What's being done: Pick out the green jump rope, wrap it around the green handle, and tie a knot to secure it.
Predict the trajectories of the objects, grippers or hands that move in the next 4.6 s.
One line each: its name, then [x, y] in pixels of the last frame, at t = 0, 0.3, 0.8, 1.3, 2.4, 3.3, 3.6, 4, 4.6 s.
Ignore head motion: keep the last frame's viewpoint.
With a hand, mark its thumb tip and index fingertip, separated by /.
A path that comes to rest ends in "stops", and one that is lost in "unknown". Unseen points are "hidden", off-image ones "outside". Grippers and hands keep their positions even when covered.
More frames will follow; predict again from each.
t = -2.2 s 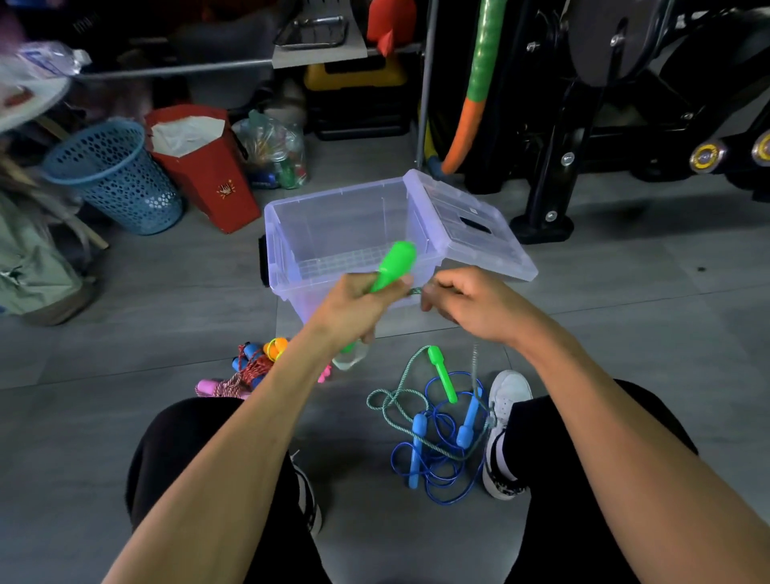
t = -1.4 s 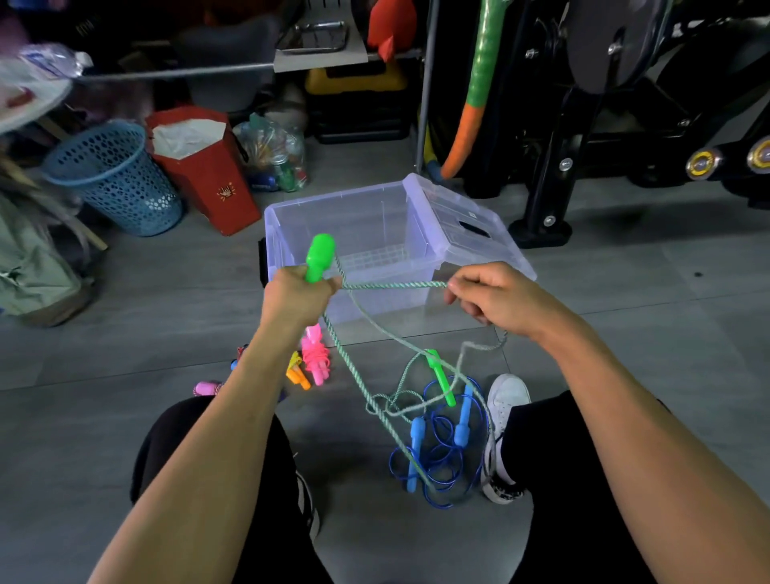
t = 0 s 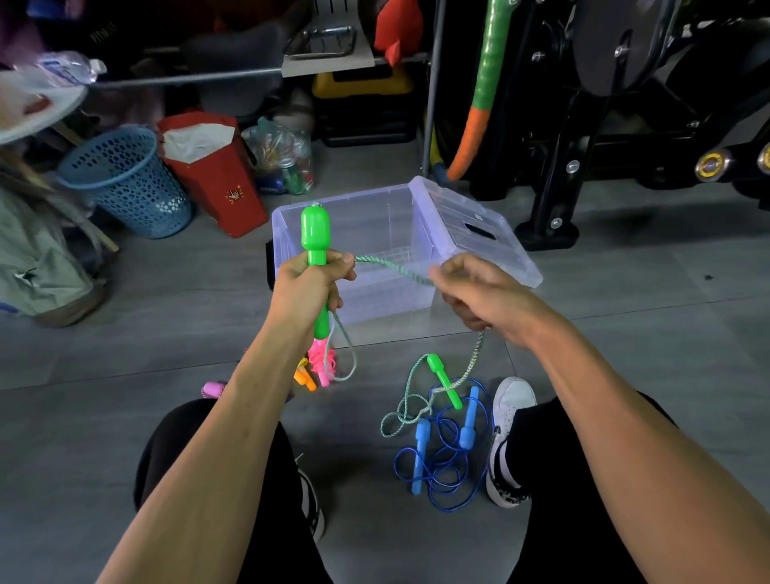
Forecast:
green jump rope: [318, 255] [317, 255] [357, 269] [332, 265] [307, 253] [376, 270] [333, 266] [315, 257] [311, 258]
left hand: [347, 259]/[346, 265] [347, 257]/[347, 267] [386, 279]/[382, 290] [361, 279]/[356, 280] [339, 261]/[333, 273] [401, 277]/[393, 300] [359, 274]/[352, 290] [341, 257]/[339, 276] [338, 264]/[332, 279]
right hand: [430, 271]/[443, 288] [440, 257]/[445, 291] [428, 251]/[449, 300] [424, 279]/[423, 290] [444, 259]/[449, 291] [414, 280]/[421, 312] [437, 274]/[442, 304] [436, 274]/[439, 302] [438, 272]/[437, 297]

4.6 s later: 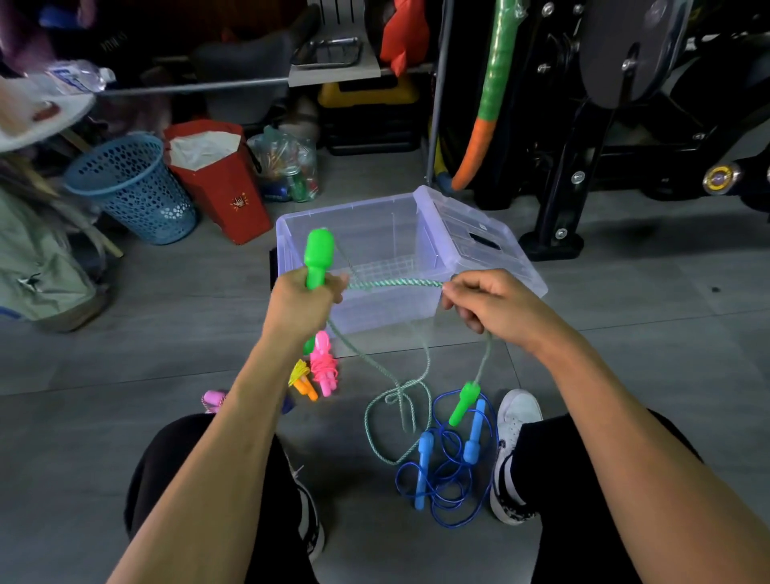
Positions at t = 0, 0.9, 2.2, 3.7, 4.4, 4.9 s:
green jump rope: [316, 270] [382, 291] [373, 283] [411, 320] [412, 318] [383, 315]
left hand: [343, 275]/[337, 291] [410, 298]/[401, 322] [399, 290]/[384, 307] [409, 351]/[388, 317] [383, 285]/[364, 339] [340, 291]/[328, 311]
right hand: [445, 285]/[444, 311] [417, 304]/[420, 331] [427, 330]/[430, 334] [439, 265]/[436, 293] [448, 274]/[443, 302] [447, 281]/[454, 309]

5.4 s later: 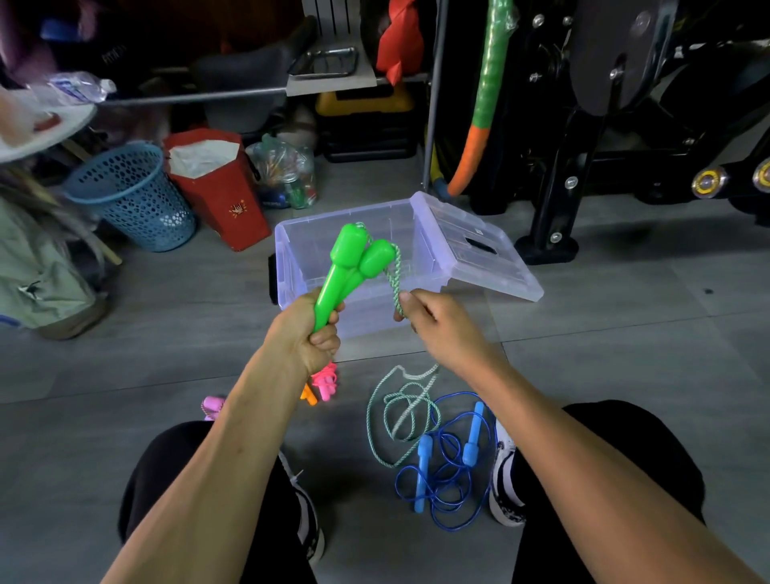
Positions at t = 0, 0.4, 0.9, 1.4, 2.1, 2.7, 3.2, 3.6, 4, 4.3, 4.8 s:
green jump rope: [346, 275] [369, 311] [385, 342] [378, 319] [366, 282] [404, 368] [360, 281] [404, 373] [371, 292] [374, 299] [408, 359]
left hand: [330, 301]/[338, 308] [332, 284]/[330, 319] [370, 295]/[341, 323] [333, 295]/[330, 326] [345, 296]/[352, 307] [397, 321]/[371, 343] [334, 291]/[340, 306] [394, 325]/[371, 346] [354, 293]/[358, 308] [335, 287]/[341, 318] [400, 310]/[377, 341]
right hand: [403, 293]/[398, 320] [391, 341]/[402, 344] [430, 295]/[438, 311] [386, 348]/[407, 361] [408, 330]/[408, 353] [444, 312]/[454, 323] [419, 347]/[433, 368] [438, 327]/[452, 335] [440, 315]/[443, 339] [401, 368]/[431, 376] [441, 292]/[448, 315]

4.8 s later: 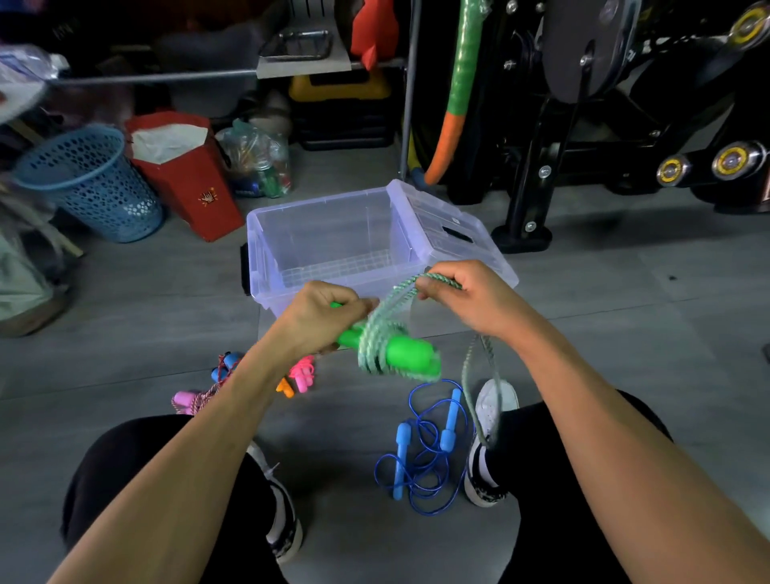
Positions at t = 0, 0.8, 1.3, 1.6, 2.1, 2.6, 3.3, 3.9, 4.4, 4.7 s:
green jump rope: [380, 344] [380, 353] [350, 267] [333, 266] [385, 289] [400, 273] [395, 259] [391, 266] [399, 266] [393, 279]
left hand: [372, 296]/[349, 327] [372, 305]/[354, 329] [328, 287]/[335, 293] [308, 275]/[320, 289] [373, 278]/[348, 291] [385, 289]/[375, 291] [378, 310]/[387, 300] [369, 321]/[381, 323] [393, 304]/[390, 268] [389, 287]/[391, 262]
right hand: [413, 276]/[421, 299] [395, 324]/[420, 328] [405, 293]/[430, 323] [388, 333]/[407, 338] [402, 279]/[427, 302] [429, 256]/[443, 267] [427, 252]/[423, 254] [400, 286]/[412, 286] [427, 277]/[423, 249] [412, 279]/[407, 279]

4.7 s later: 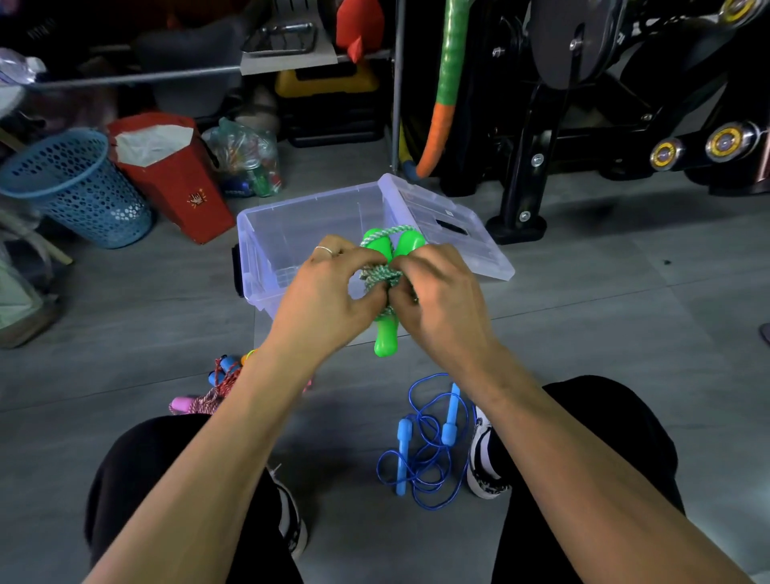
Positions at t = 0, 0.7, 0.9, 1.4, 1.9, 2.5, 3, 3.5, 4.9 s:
green jump rope: [386, 277] [393, 298] [398, 298] [369, 271] [374, 290] [370, 299] [386, 321] [376, 332] [390, 320]
left hand: [382, 285]/[384, 259] [378, 285]/[380, 281] [386, 286]/[386, 277] [370, 276]/[369, 261] [374, 287]/[370, 272] [373, 288]/[382, 269] [376, 291]/[379, 296] [371, 300]/[381, 299] [380, 291]/[378, 294]
right hand: [405, 276]/[401, 276] [404, 291]/[397, 284] [413, 288]/[402, 279] [395, 287]/[387, 278] [379, 299]/[389, 290] [388, 290]/[385, 250] [408, 277]/[401, 276] [375, 313]/[389, 313] [387, 295]/[389, 300]

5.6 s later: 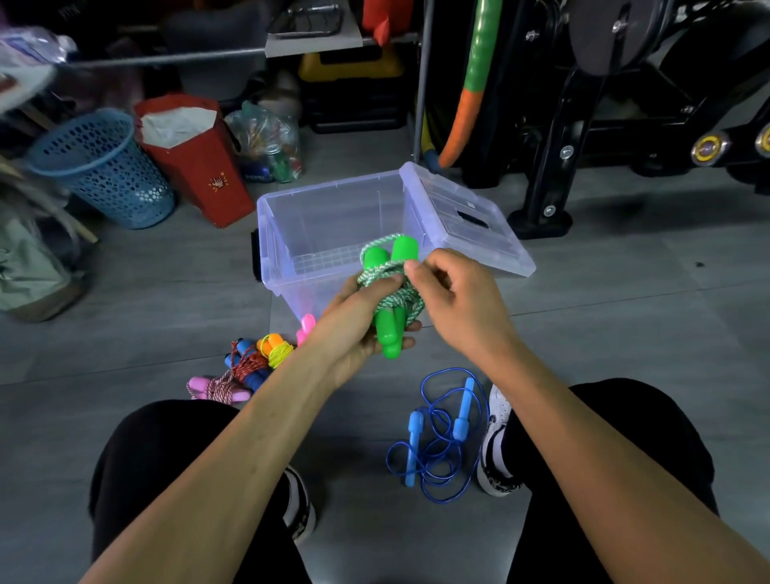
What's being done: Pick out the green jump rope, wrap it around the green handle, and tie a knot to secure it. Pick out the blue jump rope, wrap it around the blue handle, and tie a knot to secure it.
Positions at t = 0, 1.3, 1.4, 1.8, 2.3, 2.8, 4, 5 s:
green jump rope: [391, 289] [303, 362] [280, 377] [224, 415] [252, 412] stops
blue jump rope: [436, 438] [436, 438] [436, 438] [436, 438] [436, 438] [436, 438] [370, 276] [342, 248]
left hand: [401, 278]/[400, 278] [305, 370]/[305, 363] [286, 385]/[282, 379] [239, 422]/[236, 423] [318, 400]/[322, 388] [417, 425]/[410, 424] [332, 282]/[335, 281] [320, 273]/[304, 283]
right hand: [408, 262]/[431, 293] [333, 353]/[345, 365] [314, 362]/[327, 373] [281, 397]/[280, 401] [389, 388]/[384, 388] [482, 412]/[478, 413] [408, 306]/[412, 319] [395, 282]/[401, 295]

